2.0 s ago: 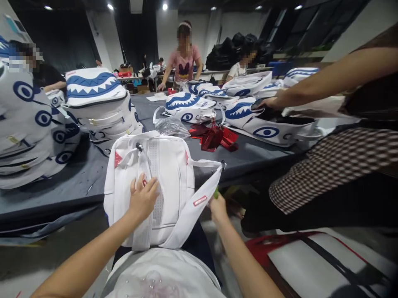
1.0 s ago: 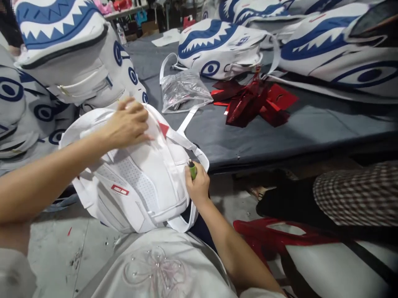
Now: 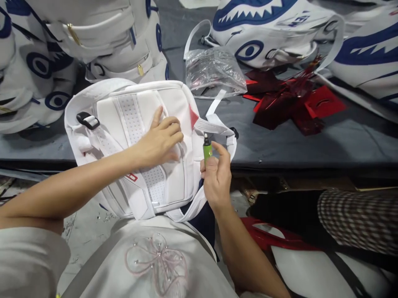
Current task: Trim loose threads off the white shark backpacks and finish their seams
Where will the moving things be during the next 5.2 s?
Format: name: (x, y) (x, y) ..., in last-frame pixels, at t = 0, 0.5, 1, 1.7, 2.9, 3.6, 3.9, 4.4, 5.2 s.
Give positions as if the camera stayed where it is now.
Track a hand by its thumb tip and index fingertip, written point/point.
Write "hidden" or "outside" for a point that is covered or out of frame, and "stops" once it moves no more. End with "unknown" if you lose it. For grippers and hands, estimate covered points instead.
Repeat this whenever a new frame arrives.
white shark backpack: (137, 149) (135, 150) (134, 145) (135, 142) (182, 200) (174, 186) (177, 180) (177, 174) (172, 174)
green pen-shaped thread trimmer: (208, 151) (216, 164) (208, 160) (207, 160) (190, 186) (187, 187) (186, 178) (179, 140) (180, 159)
left hand: (180, 157)/(178, 144) (179, 155)/(173, 149) (179, 153)/(172, 149) (179, 153)/(173, 147) (163, 173)/(157, 164) (171, 143)/(188, 114) (162, 155)/(185, 121) (165, 142)/(171, 111) (162, 145)/(168, 113)
right hand: (205, 159)/(212, 143) (201, 156)/(202, 154) (189, 147)/(187, 155) (191, 146)/(189, 157) (176, 169)/(173, 162) (172, 174)/(167, 169) (175, 172)/(170, 164) (173, 140)/(172, 127) (172, 162)/(166, 155)

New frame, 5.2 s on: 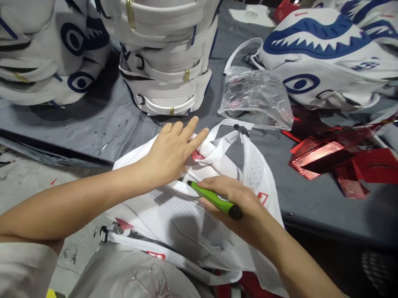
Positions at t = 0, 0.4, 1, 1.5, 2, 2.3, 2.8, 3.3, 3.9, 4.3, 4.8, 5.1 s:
white shark backpack: (196, 211) (190, 209) (189, 207) (188, 211) (193, 215) (189, 212) (189, 206) (193, 205) (193, 204) (195, 203) (198, 207) (170, 209)
green pen-shaped thread trimmer: (213, 199) (205, 192) (205, 192) (205, 193) (167, 200) (165, 197) (152, 190) (154, 196) (148, 191) (155, 196) (152, 191) (149, 193)
left hand: (186, 166)/(205, 132) (187, 163)/(206, 132) (187, 162)/(205, 131) (178, 168)/(206, 133) (137, 179)/(155, 134) (135, 170)/(159, 133) (131, 172)/(158, 134) (127, 169)/(154, 133) (127, 173)/(156, 132) (124, 168)/(156, 133) (123, 166)/(156, 134) (124, 162)/(150, 135)
right hand: (200, 197)/(195, 186) (197, 190)/(191, 182) (198, 191)/(191, 185) (197, 191)/(191, 184) (159, 199)/(156, 188) (155, 195)/(152, 185) (144, 188)/(140, 179) (149, 194)/(142, 184) (142, 190)/(135, 181) (149, 194)/(141, 184) (140, 190)/(134, 180) (137, 196)/(135, 191)

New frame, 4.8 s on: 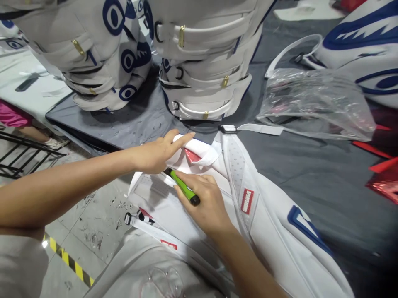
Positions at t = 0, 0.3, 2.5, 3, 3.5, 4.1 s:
white shark backpack: (227, 214) (195, 212) hidden (222, 229) stops
green pen-shaped thread trimmer: (183, 187) (180, 188) hidden (366, 197) (323, 193) (324, 171)
small black card tag: hidden hidden hidden (317, 170) (305, 171) (289, 172)
right hand: (171, 184)/(166, 175) (169, 189)/(167, 184) unknown

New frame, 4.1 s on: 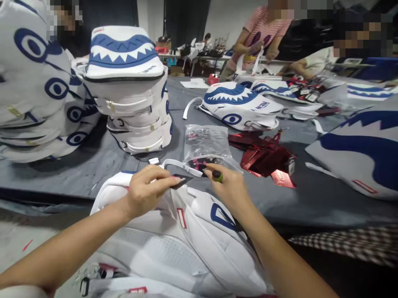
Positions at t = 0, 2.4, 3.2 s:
white shark backpack: (174, 240) (158, 237) (162, 235)
green pen-shaped thread trimmer: (215, 175) hidden (186, 245)
small black card tag: (179, 182) (127, 217) hidden
left hand: (171, 181)/(179, 183) (114, 225)/(88, 202) (117, 216)/(114, 195)
right hand: (210, 172)/(206, 165) (138, 212)/(139, 212) (192, 248)/(186, 248)

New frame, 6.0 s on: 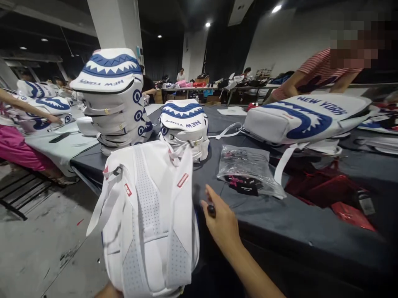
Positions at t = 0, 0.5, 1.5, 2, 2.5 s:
green pen-shaped thread trimmer: (211, 209) (183, 189) (223, 219) (231, 220) (230, 205)
white shark backpack: (146, 155) (155, 202) (170, 221) (174, 213) (169, 203)
right hand: (198, 201)/(197, 186) (184, 189)/(187, 185) (212, 215)/(215, 217) (220, 213)/(222, 212) (238, 204)/(222, 193)

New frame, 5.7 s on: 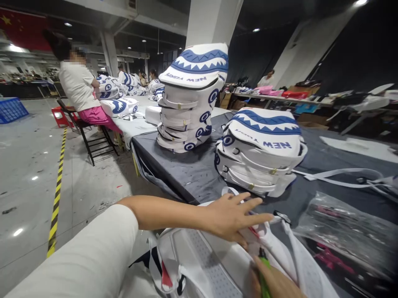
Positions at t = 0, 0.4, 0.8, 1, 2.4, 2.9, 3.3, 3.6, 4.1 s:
green pen-shaped thread trimmer: hidden outside outside outside (306, 287) (292, 293) outside outside (279, 297)
white shark backpack: (230, 257) (251, 294) outside outside outside outside outside stops
left hand: (249, 241)/(270, 214) (278, 283)/(321, 259) (257, 271)/(307, 252) (259, 275)/(317, 263) (253, 254)/(278, 225) (254, 255)/(279, 226) (252, 252)/(277, 227) stops

